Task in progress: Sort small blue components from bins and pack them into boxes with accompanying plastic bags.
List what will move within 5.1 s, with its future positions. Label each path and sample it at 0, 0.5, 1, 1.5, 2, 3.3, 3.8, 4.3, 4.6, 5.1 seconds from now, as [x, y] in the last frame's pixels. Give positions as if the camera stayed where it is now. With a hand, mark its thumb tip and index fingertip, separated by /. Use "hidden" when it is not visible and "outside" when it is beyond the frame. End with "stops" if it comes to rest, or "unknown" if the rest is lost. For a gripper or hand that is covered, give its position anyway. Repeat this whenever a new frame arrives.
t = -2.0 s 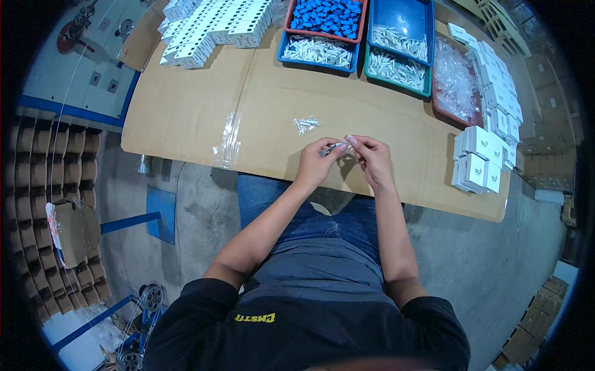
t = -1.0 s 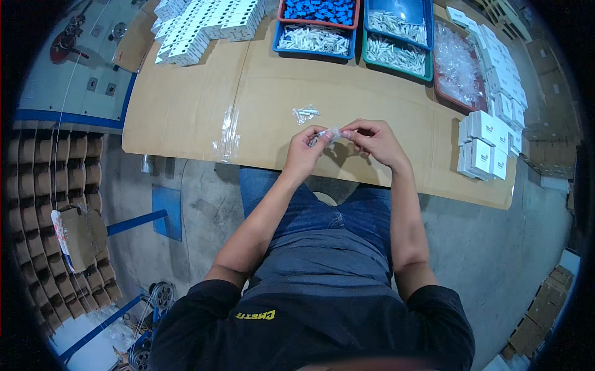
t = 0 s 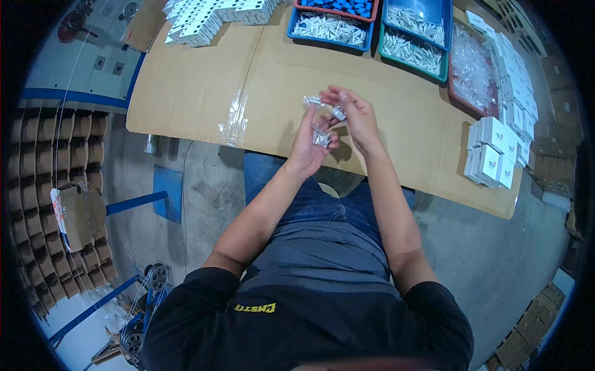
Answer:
small clear plastic bag of hardware: [321, 138] [324, 140] hidden hidden hidden hidden hidden [327, 148] [324, 159] [328, 143]
small clear plastic bag of hardware: [312, 101] [312, 101] [311, 104] [325, 111] [330, 123] [321, 121] [354, 92] [424, 44] [426, 43] [438, 53]
left hand: [309, 105]/[335, 114] [305, 109]/[334, 119] [314, 126]/[317, 133] [315, 103]/[324, 103] [324, 112]/[324, 112] [315, 109]/[321, 110] [341, 88]/[349, 85] [332, 120]/[341, 125] [327, 132]/[340, 137] [325, 130]/[338, 123]
right hand: [341, 94]/[329, 89] [323, 126]/[320, 123] [319, 94]/[320, 83] [335, 114]/[336, 110] [333, 126]/[334, 122] [352, 39]/[354, 40] [366, 96]/[361, 94] [427, 41]/[427, 40] [428, 41]/[429, 40] [465, 61]/[462, 67]

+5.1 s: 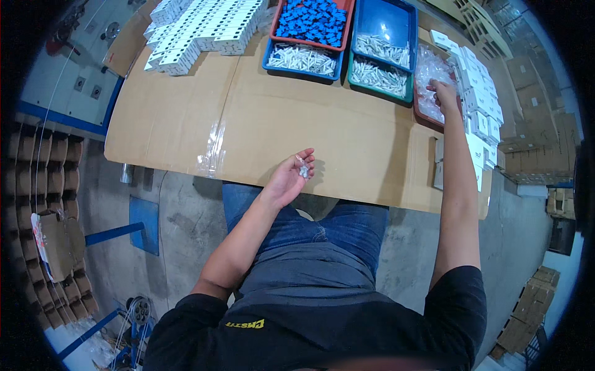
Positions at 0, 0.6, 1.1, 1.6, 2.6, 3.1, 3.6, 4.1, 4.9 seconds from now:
small clear plastic bag of hardware: [303, 170] [303, 164] [307, 167] [308, 166] [315, 164] [333, 154] [320, 157] [370, 131] [339, 48]
small clear plastic bag of hardware: [404, 75] [417, 88] [399, 55] hidden hidden hidden hidden hidden hidden
left hand: [301, 158]/[311, 150] [304, 152]/[314, 145] [306, 158]/[313, 154] [308, 159]/[318, 152] [316, 153]/[323, 150] [326, 146]/[326, 143] [318, 148]/[317, 145] [303, 153]/[299, 147] [303, 152]/[301, 152]
right hand: [430, 79]/[427, 84] [422, 80]/[413, 76] [394, 49]/[398, 48] [396, 36]/[396, 33] [445, 59]/[447, 55] [337, 144]/[333, 136] [333, 149]/[324, 144] [374, 123]/[373, 125] [333, 38]/[330, 41]

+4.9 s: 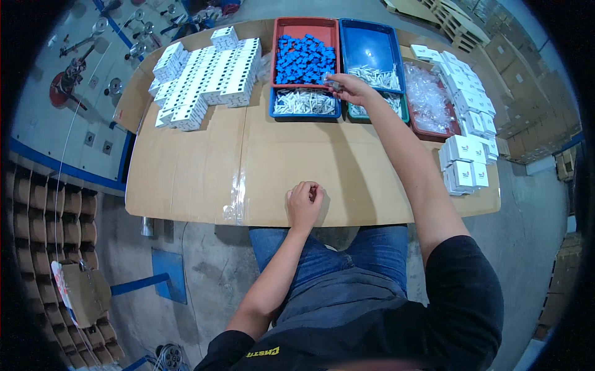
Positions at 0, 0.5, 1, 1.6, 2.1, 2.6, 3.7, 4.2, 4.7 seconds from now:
stack of small white boxes: [224, 38] [224, 38] [224, 38] [224, 38] [224, 38] [224, 38] [225, 51] [278, 172] [288, 180]
left hand: [320, 189]/[318, 189] [320, 189]/[318, 190] [320, 190]/[318, 190] [318, 190]/[316, 189] [328, 187]/[325, 186] [269, 180]/[262, 175] [272, 181]/[261, 176] [269, 172]/[260, 164] [266, 171]/[279, 169]
right hand: [327, 76]/[325, 79] [383, 66]/[383, 63] [378, 60]/[378, 59] [390, 71]/[391, 71] [438, 85]/[436, 93] [294, 54]/[295, 45] [233, 57]/[229, 36] [283, 203]/[275, 171] [305, 196]/[303, 155]

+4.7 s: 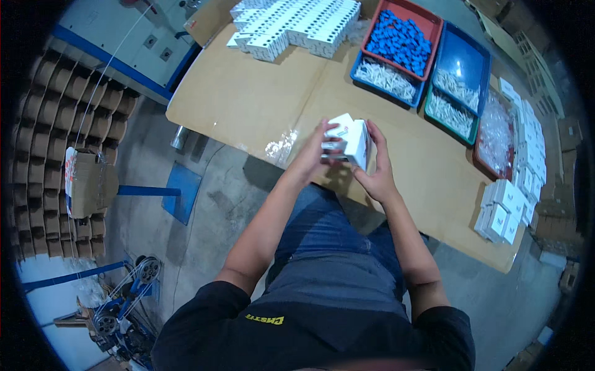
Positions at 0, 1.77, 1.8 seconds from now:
small blue component: hidden [407, 142] [417, 116]
left hand: [328, 125]/[339, 129] [362, 170]/[366, 146] [363, 167]/[367, 146]
right hand: [357, 164]/[371, 124] [400, 151]/[408, 140] [405, 132]/[414, 120]

